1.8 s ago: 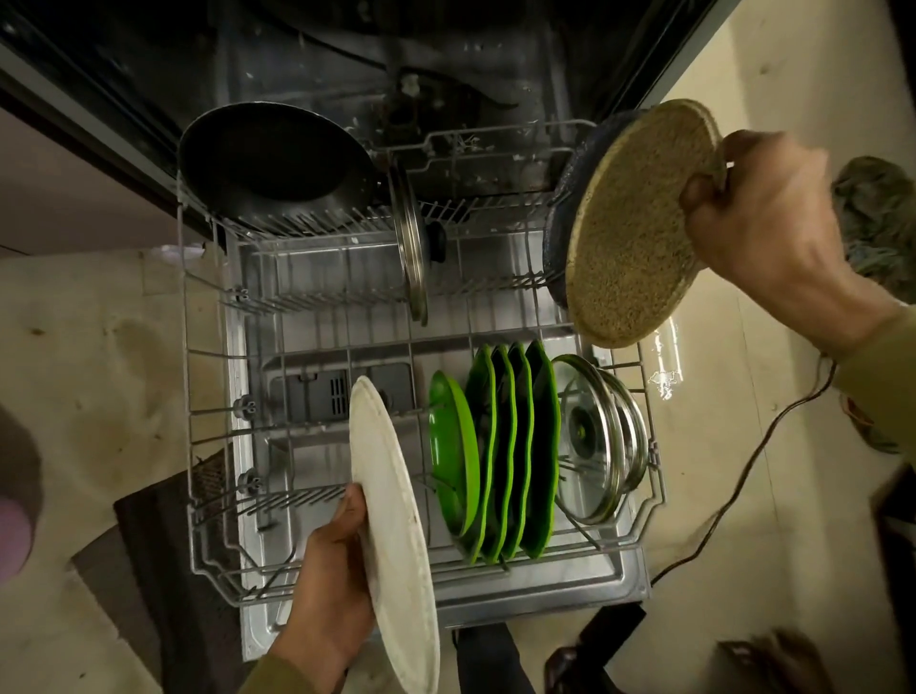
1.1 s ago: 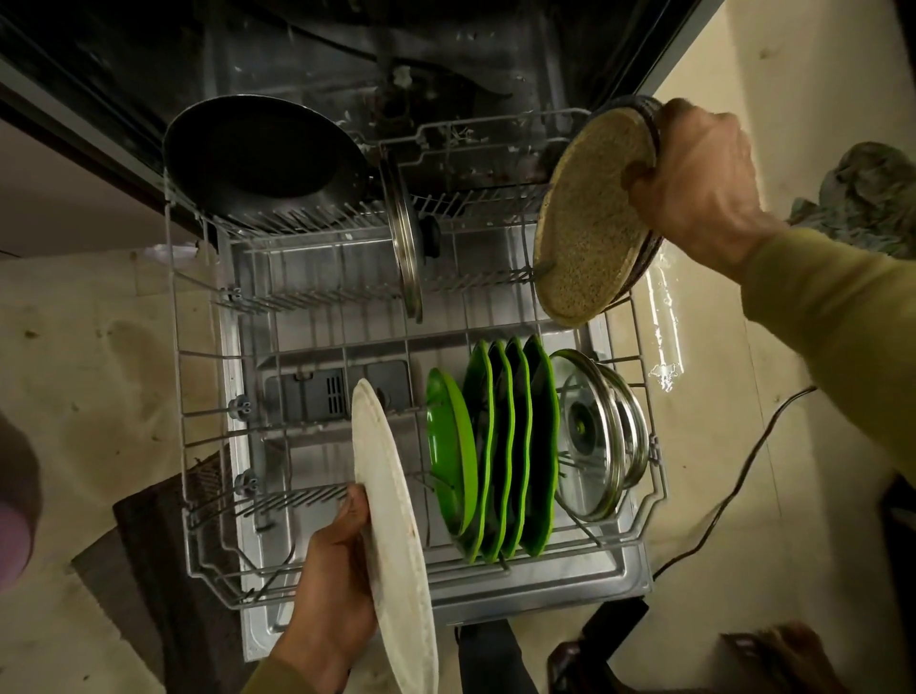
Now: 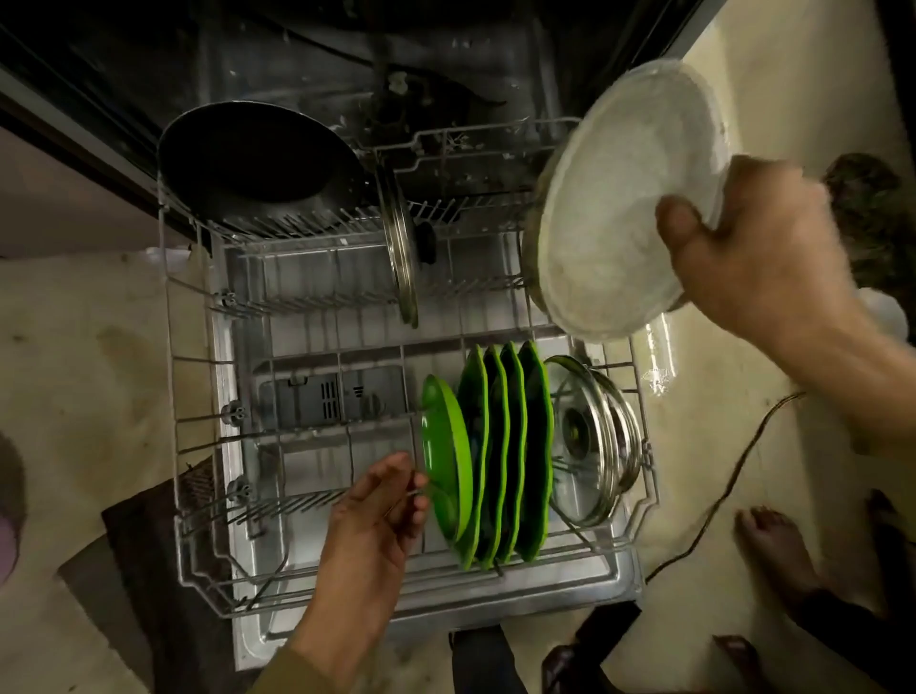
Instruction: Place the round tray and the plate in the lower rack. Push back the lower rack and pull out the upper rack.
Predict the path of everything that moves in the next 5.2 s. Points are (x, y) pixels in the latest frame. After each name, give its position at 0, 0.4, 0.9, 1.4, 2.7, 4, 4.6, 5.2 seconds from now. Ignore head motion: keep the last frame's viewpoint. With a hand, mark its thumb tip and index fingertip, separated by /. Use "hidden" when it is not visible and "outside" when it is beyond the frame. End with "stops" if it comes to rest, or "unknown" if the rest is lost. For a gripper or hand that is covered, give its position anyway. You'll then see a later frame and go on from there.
white plate: (630, 200) (592, 229) (565, 243) (561, 223) stops
left hand: (412, 475)/(414, 462) (383, 502)/(387, 484) (381, 497)/(385, 479) (374, 508)/(379, 488) unknown
right hand: (667, 194)/(682, 211) (620, 221)/(634, 220) (597, 196)/(609, 176) (597, 156)/(611, 131) unknown

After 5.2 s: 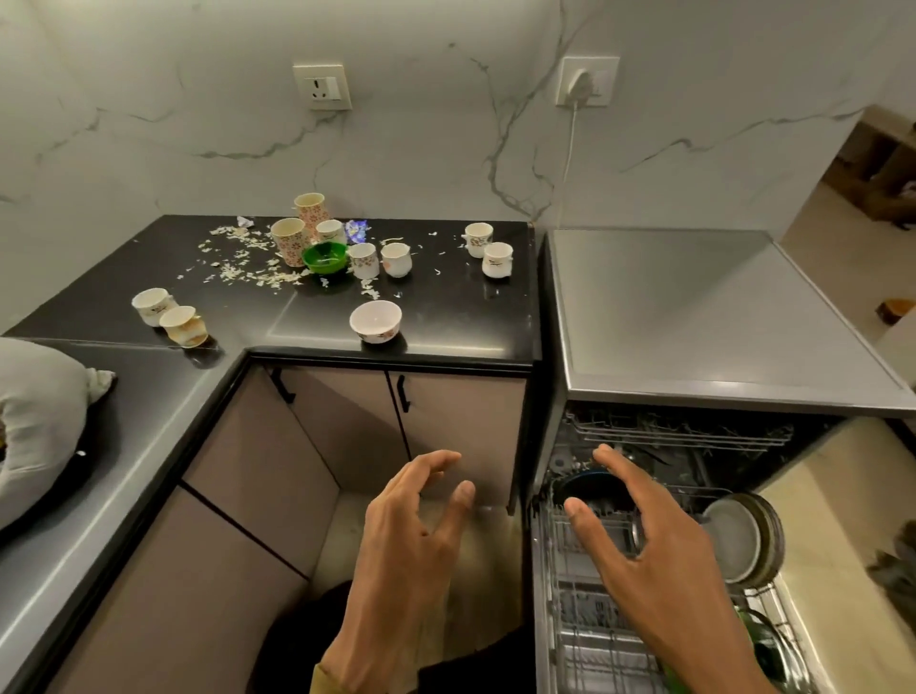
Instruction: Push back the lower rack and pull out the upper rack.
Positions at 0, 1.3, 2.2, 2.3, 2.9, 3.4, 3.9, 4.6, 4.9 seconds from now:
lower dishwasher rack: (644, 601) (644, 601) (644, 601) (644, 601) (653, 590) (648, 535) (636, 480) (636, 473) (632, 456)
left hand: (471, 488)/(463, 456) (754, 686)/(732, 639) outside outside outside (650, 646)/(643, 642) (642, 579)/(614, 543) (638, 569)/(646, 517) (646, 530)/(641, 481)
right hand: (568, 510)/(588, 439) outside/(874, 638) outside/(745, 685) outside outside (692, 647)/(684, 644) (674, 576)/(676, 552) (661, 568)/(662, 515) (648, 528)/(652, 478)

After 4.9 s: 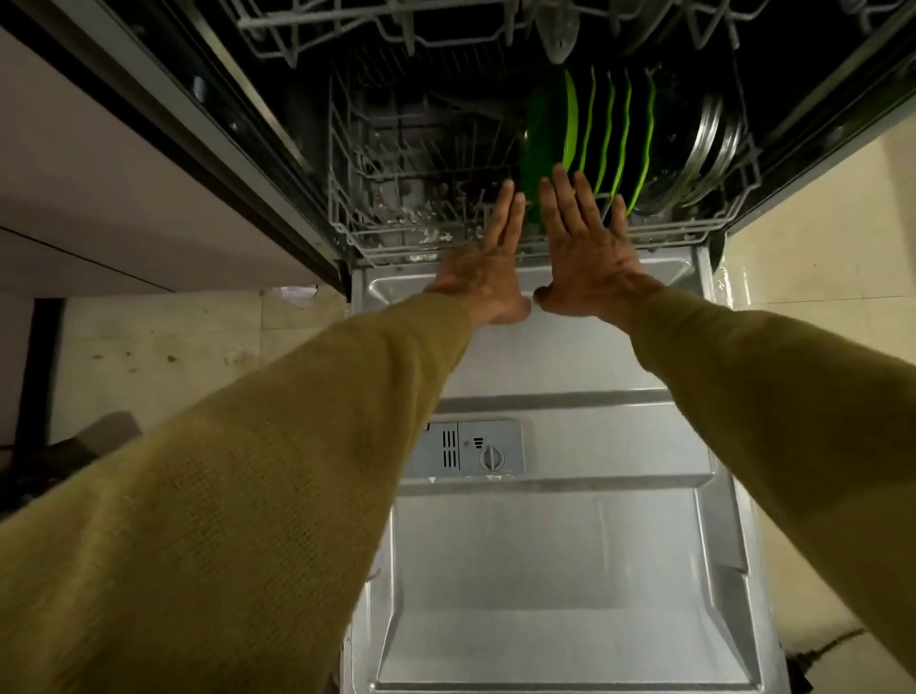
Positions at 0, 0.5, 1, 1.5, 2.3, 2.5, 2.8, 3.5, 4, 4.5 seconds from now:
lower dishwasher rack: (530, 143) (531, 135) (509, 149) stops
upper dishwasher rack: (515, 14) (515, 14) (515, 14) (515, 14) (515, 14) (515, 14) (515, 14) (515, 14) (515, 14) outside
left hand: (519, 305)/(514, 189) (528, 263)/(516, 159) (584, 382)/(551, 245) unknown
right hand: (533, 296)/(549, 178) (525, 268)/(538, 152) (587, 335)/(601, 261) unknown

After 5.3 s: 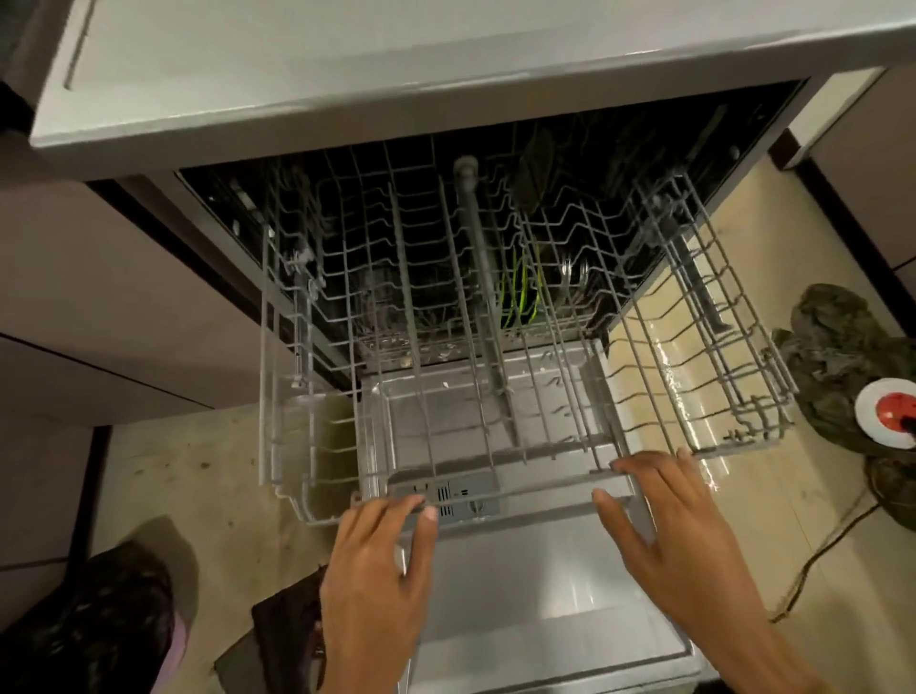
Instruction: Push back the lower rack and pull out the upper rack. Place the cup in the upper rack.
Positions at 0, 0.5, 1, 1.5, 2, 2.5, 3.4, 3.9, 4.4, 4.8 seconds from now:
upper dishwasher rack: (501, 336) (524, 408) (528, 410) (557, 366) (557, 366) (557, 366) (557, 366) (557, 366) hidden hidden
left hand: (432, 512)/(429, 501) outside outside unknown

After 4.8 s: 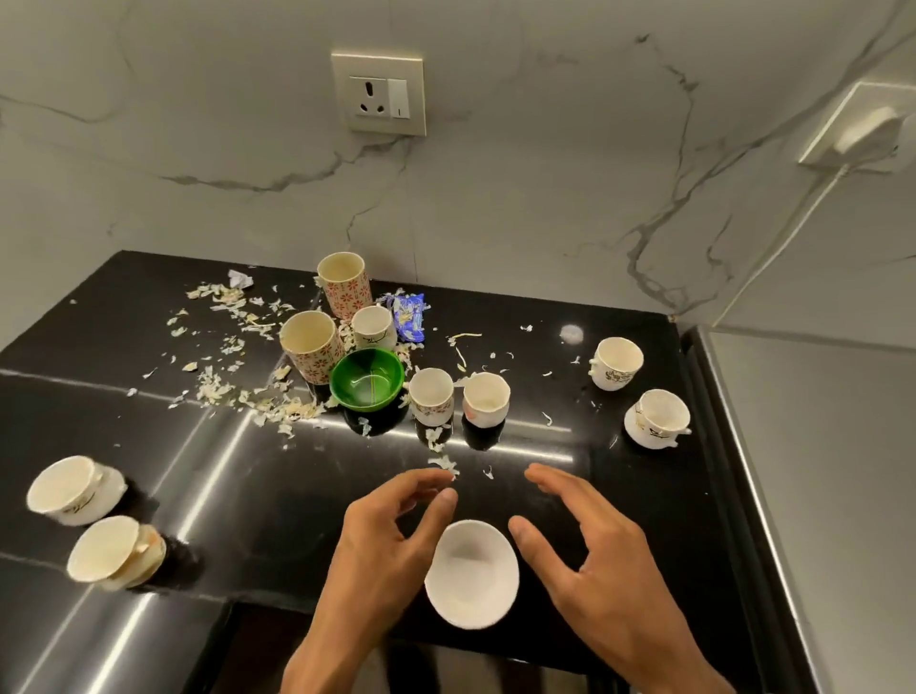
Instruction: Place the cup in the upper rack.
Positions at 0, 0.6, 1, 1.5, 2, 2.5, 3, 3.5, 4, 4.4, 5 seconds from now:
small white teacup: (657, 418) (657, 418) (652, 418) (552, 449) stops
red floral mug: (312, 346) (312, 346) (312, 346) (312, 346) (312, 346) (313, 341) (281, 338) (363, 392) (564, 502) (592, 517) (601, 509)
red floral mug: (345, 283) (345, 283) (345, 283) (345, 283) (345, 283) (345, 283) (346, 285) (421, 273) (685, 493) (697, 530) (676, 516)
left hand: (451, 497)/(456, 476) (485, 439)/(489, 426) (482, 465)/(485, 450) (504, 464)/(506, 449) (392, 429)/(388, 416) (335, 360)/(312, 346) (306, 338)/(292, 354) (403, 413)/(382, 420) (597, 543)/(557, 548) (619, 562)/(601, 562) (665, 552)/(581, 448)
right hand: (512, 528)/(518, 466) (544, 434)/(548, 397) (641, 419)/(663, 399) (545, 469)/(554, 445) (464, 404)/(467, 382) (369, 318)/(370, 295) (345, 298)/(357, 288) (416, 293)/(433, 285) (664, 535)/(685, 530) (657, 565)/(672, 560) (639, 547)/(683, 489)

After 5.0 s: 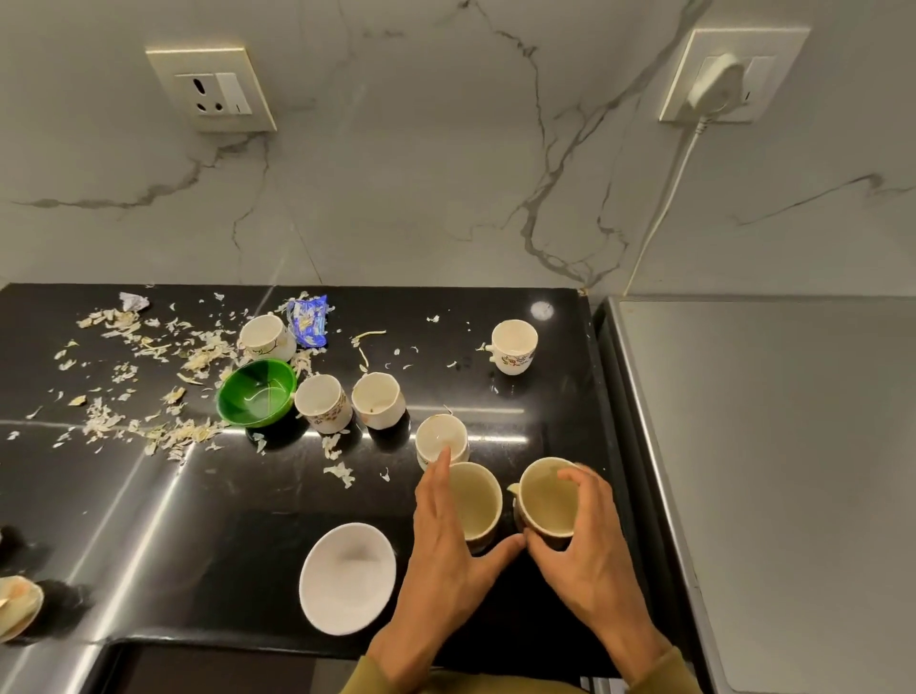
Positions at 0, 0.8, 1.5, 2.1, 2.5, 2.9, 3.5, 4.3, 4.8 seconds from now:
red floral mug: (471, 504) (474, 503) (490, 621) outside outside outside outside outside outside
red floral mug: (550, 499) (550, 500) (587, 611) outside outside outside outside outside outside
left hand: (528, 540)/(445, 444) (520, 528)/(450, 476) (526, 639)/(460, 567) outside outside outside outside outside outside
right hand: (517, 535)/(556, 472) (518, 543)/(561, 474) (553, 653)/(598, 579) outside outside outside outside outside/(750, 641) outside/(740, 634)

